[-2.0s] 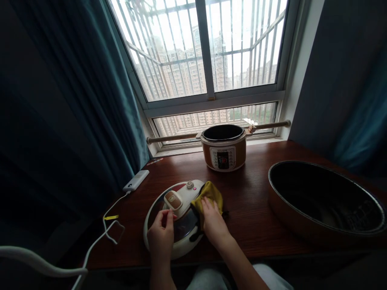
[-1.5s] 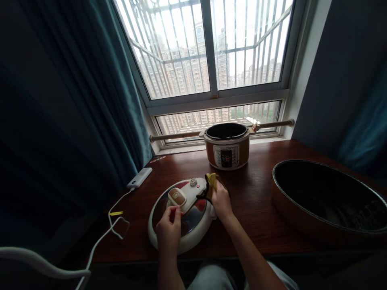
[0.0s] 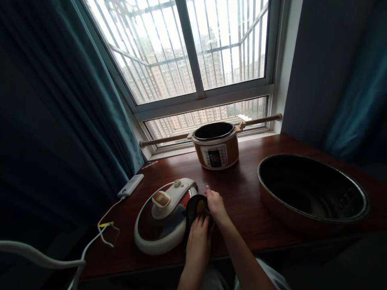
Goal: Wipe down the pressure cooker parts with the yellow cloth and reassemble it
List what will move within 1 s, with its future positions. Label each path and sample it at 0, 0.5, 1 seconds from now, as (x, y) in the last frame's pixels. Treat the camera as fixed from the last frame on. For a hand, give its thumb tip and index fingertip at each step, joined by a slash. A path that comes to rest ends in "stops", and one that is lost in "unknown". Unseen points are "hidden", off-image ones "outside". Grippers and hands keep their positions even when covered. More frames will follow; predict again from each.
yellow cloth with dark backing: (197, 209) (176, 160) (220, 148)
pressure cooker lid: (165, 216) (153, 204) (153, 204)
left hand: (206, 229)/(209, 215) (166, 152)/(163, 151) (225, 138)/(216, 142)
right hand: (207, 184)/(202, 198) (222, 177)/(214, 183) (223, 175)/(214, 182)

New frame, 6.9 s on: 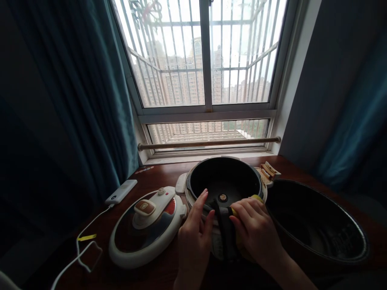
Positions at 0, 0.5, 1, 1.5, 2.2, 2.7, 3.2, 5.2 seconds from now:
yellow cloth with dark backing: (236, 222) (255, 189) (227, 160) (222, 157) (250, 221) (262, 209) hidden hidden
left hand: (211, 213)/(208, 192) (219, 215)/(224, 207) (218, 216)/(223, 208) (216, 216)/(222, 206) (216, 215)/(223, 204) (215, 215)/(222, 206) stops
right hand: (233, 214)/(230, 208) (254, 186)/(252, 192) (232, 163)/(232, 167) (229, 162)/(224, 163) (222, 204)/(228, 213) (234, 208)/(252, 205) unknown

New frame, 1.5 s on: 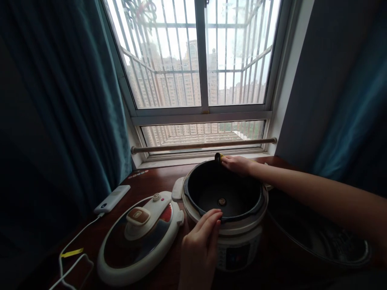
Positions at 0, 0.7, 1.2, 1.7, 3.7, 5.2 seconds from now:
yellow cloth with dark backing: (221, 160) (253, 228) (265, 214) hidden hidden (239, 197)
pressure cooker base: (224, 213) (224, 212) (221, 212) (223, 208) (222, 210) (234, 201)
left hand: (217, 224)/(224, 213) (217, 224)/(224, 211) (216, 224)/(223, 213) (216, 224)/(223, 214) (215, 225)/(224, 215) (236, 213)/(238, 197)
right hand: (228, 164)/(223, 166) (222, 210)/(229, 219) (236, 214)/(254, 210) unknown

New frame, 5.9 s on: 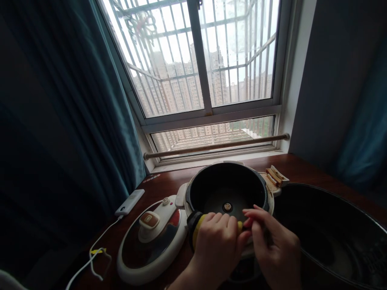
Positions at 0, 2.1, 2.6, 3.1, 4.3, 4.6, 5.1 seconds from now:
yellow cloth with dark backing: (198, 226) (190, 214) (193, 212) (213, 168) (218, 218) (227, 221) (220, 199)
left hand: (245, 229)/(236, 235) (205, 216)/(210, 230) (202, 216)/(207, 231) (218, 181)/(223, 183) (204, 216)/(213, 229) (212, 220)/(225, 236) (219, 199)/(225, 204)
right hand: (256, 222)/(247, 219) (252, 213)/(245, 212) stops

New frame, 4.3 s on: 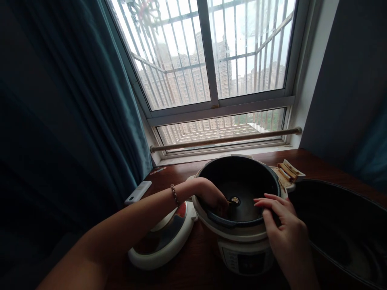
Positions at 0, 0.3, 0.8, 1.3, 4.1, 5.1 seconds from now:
yellow cloth with dark backing: (226, 211) (236, 215) (228, 192) (223, 214) (252, 203) (198, 189)
left hand: (212, 209)/(221, 222) (220, 213)/(234, 229) (227, 192)/(233, 198) (228, 215)/(231, 215) (194, 207)/(196, 201) (205, 206)/(208, 189)
right hand: (266, 208)/(256, 206) (266, 208)/(256, 206) (266, 208)/(256, 206) (265, 208)/(256, 205) (259, 197)/(258, 194) (213, 207)/(209, 191)

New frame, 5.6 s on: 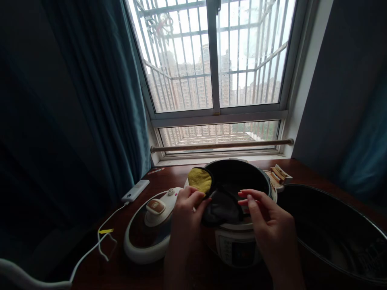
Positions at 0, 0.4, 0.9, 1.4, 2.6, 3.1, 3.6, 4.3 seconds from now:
yellow cloth with dark backing: (209, 193) (192, 184) (211, 209) (232, 214) (209, 152) (247, 156) (238, 227) (231, 191)
pressure cooker base: (233, 209) (233, 209) (233, 209) (233, 209) (233, 209) (233, 209) (232, 212) (228, 188)
left hand: (206, 197)/(204, 200) (195, 188)/(193, 183) (200, 208)/(203, 209) (253, 225)/(259, 209) unknown
right hand: (249, 198)/(241, 193) (242, 198)/(235, 196) (243, 201)/(235, 198) (252, 220)/(251, 202) (221, 148)/(219, 146) (252, 155)/(250, 155) (233, 230)/(231, 206) (225, 192)/(234, 185)

